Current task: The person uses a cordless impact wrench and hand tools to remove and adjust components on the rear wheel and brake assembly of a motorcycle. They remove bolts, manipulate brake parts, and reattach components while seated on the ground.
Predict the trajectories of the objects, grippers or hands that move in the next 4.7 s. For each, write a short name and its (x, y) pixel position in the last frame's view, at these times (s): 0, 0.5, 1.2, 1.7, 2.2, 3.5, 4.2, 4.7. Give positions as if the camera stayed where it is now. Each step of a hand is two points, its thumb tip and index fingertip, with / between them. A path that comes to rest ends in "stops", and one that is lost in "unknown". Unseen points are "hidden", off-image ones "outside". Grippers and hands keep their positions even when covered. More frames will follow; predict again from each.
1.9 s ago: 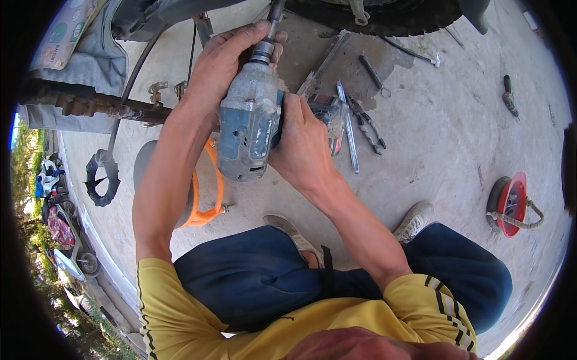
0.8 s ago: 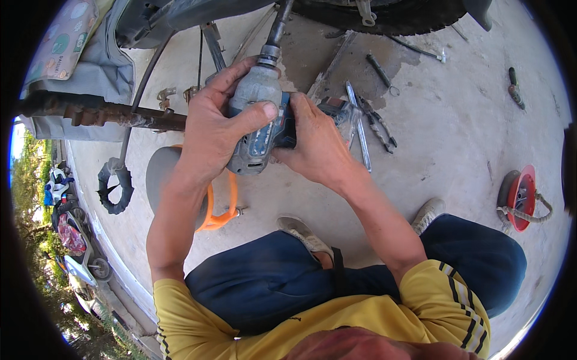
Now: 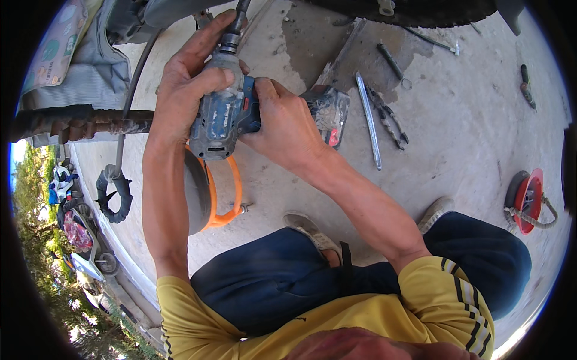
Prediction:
cordless impact wrench: (234, 110) (235, 107) (228, 100) (232, 100) (240, 108) (328, 164) (327, 174) (327, 174)
long socket extension bit: (241, 11) (244, 10) (239, 11) (239, 13) (245, 20) (323, 118) (319, 121) (319, 121)
thin brake cable with rod end: (192, 54) (192, 54) (192, 54) (192, 54) (192, 54) (195, 46) (235, 125) (286, 29)
left hand: (229, 79)/(236, 19) (232, 78)/(236, 18) (222, 107)/(201, 58) (222, 106)/(207, 61) (222, 90)/(226, 56) (194, 77)/(194, 78) (221, 92)/(226, 88) (212, 95)/(209, 87)
right hand: (247, 130)/(259, 92) (249, 128)/(261, 93) (245, 122)/(255, 95) (247, 123)/(257, 97) (258, 131)/(270, 95) (334, 179)/(339, 161) (255, 131)/(267, 103) (305, 47)/(299, 57)

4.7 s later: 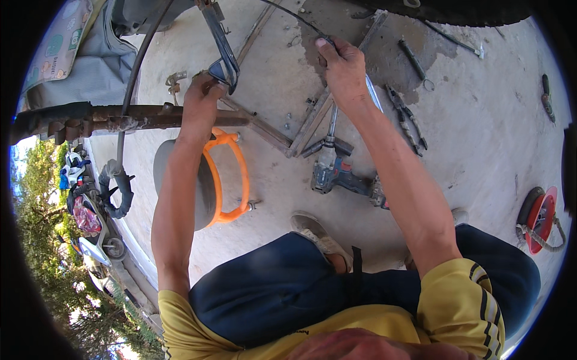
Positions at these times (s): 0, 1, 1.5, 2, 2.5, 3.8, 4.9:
thin brake cable with rod end: (298, 18) (274, 3) hidden hidden hidden hidden hidden
left hand: (220, 87)/(216, 79) (249, 20)/(256, 11) outside outside outside outside outside
right hand: (319, 39)/(312, 50) outside outside outside outside outside outside

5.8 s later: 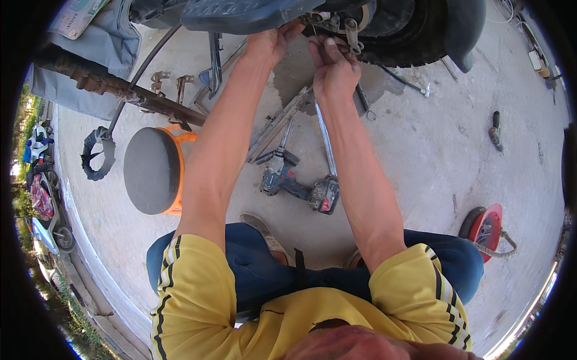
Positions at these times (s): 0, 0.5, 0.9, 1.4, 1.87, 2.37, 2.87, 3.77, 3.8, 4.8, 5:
thin brake cable with rod end: (315, 32) (317, 35) (328, 33) (324, 37) (332, 40) (335, 39) (336, 39) (331, 43) (332, 42) (320, 49) (318, 45)
small coil spring: hidden hidden hidden hidden hidden hidden hidden hidden hidden (323, 70) (326, 57)
left hand: (277, 8)/(280, 8) (286, 6)/(292, 4) (287, 6)/(287, 5) (274, 6)/(275, 4) (259, 100)/(260, 101) (260, 127)/(269, 114) (261, 131)/(268, 116) (259, 120)/(262, 109) (258, 120)/(260, 108) (323, 70)/(320, 60) (326, 64)/(324, 50)
right hand: (331, 40)/(330, 36) (329, 39)/(324, 38) (348, 46)/(341, 42) (341, 54)/(337, 52) (348, 56)/(345, 55) (353, 61)/(349, 60) (358, 59)/(353, 56) (357, 58)/(352, 56) (356, 57)/(350, 56) (338, 70)/(334, 69) (336, 70)/(331, 69)

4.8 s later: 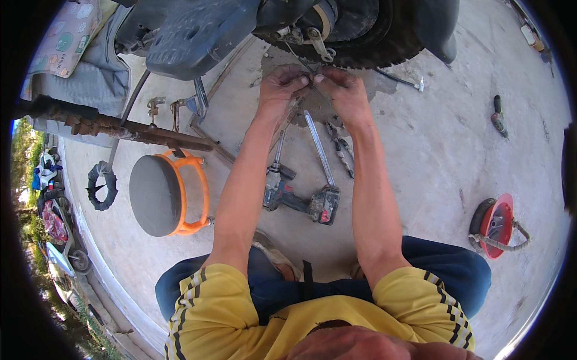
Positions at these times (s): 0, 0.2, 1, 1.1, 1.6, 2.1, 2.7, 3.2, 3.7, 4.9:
thin brake cable with rod end: (299, 59) (295, 55) (317, 70) (311, 66) (321, 72) (299, 54) (309, 53) (306, 55) (307, 56) (306, 60)
small coil spring: (307, 79) (305, 67) (314, 67) (311, 65) (313, 66) (300, 56) (304, 48) (296, 48) (300, 51) hidden
small metal barrel pin: hidden hidden hidden hidden hidden hidden hidden hidden (313, 73) (332, 54)
left hand: (306, 80)/(303, 70) (306, 73)/(303, 59) (301, 54)/(306, 53) (300, 54)/(305, 52) (300, 52)/(307, 54) (308, 66)/(315, 66) (294, 50)/(298, 51) (344, 125)/(344, 122) (309, 77)/(306, 72) (325, 64)/(315, 63)
right hand: (319, 78)/(315, 78) (317, 78)/(312, 78) (344, 92)/(340, 88) (341, 91)/(339, 87) (350, 91)/(347, 87) (318, 65)/(314, 66) (328, 65)/(324, 70) (324, 67)/(319, 70) (326, 69)/(324, 61) (323, 76)/(322, 55)

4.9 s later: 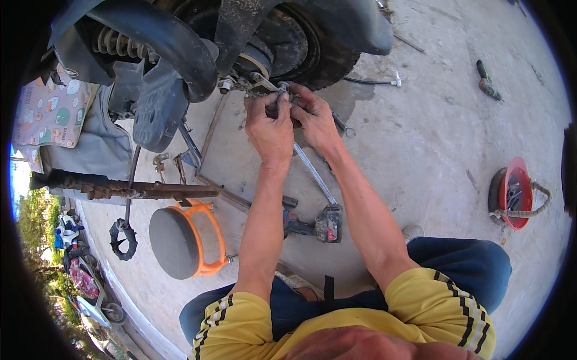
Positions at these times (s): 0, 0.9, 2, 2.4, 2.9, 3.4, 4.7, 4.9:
brake adjuster nut: hidden hidden hidden hidden (343, 135) (320, 107) (296, 86) hidden
left hand: (286, 96)/(278, 98) (272, 106)/(265, 114) (258, 89)/(261, 87) (263, 84)/(266, 80) (280, 92)/(287, 83) (285, 93)/(284, 80) (279, 85)/(277, 72) (277, 86)/(277, 73)
right hand: (289, 107)/(285, 88) (286, 107)/(288, 92) (279, 99)/(287, 85) (277, 100)/(286, 87) (339, 137)/(338, 131) (321, 112)/(324, 108) (297, 72)/(305, 90) (296, 73)/(305, 94)

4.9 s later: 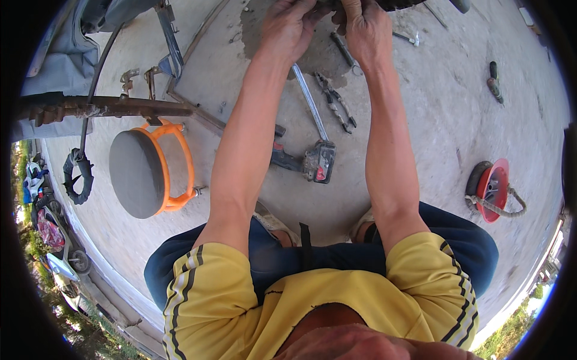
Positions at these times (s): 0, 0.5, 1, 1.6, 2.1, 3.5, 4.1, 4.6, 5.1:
cordless impact wrench: (290, 158) (290, 158) (273, 152) (325, 178) (366, 134) (430, 93) (417, 60) (408, 56) (403, 53)
long socket extension bit: hidden hidden (265, 105) (264, 112) (270, 95) stops
black deep socket: hidden hidden (251, 132) (251, 132) (257, 124) (381, 35) (350, 10) (345, 8) (342, 7)
left hand: outside outside (278, 82)/(261, 85) (274, 89)/(264, 96) (258, 132)/(254, 123) (318, 38)/(274, 3) (324, 17)/outside (318, 18)/outside (315, 18)/outside
right hand: outside/(342, 12) outside/(341, 11) (273, 147)/(276, 127) (346, 180)/(310, 157) (364, 154)/(357, 140) (407, 101)/(402, 90) (395, 72)/(390, 62) (386, 70)/(388, 65) (380, 68)/(383, 64)

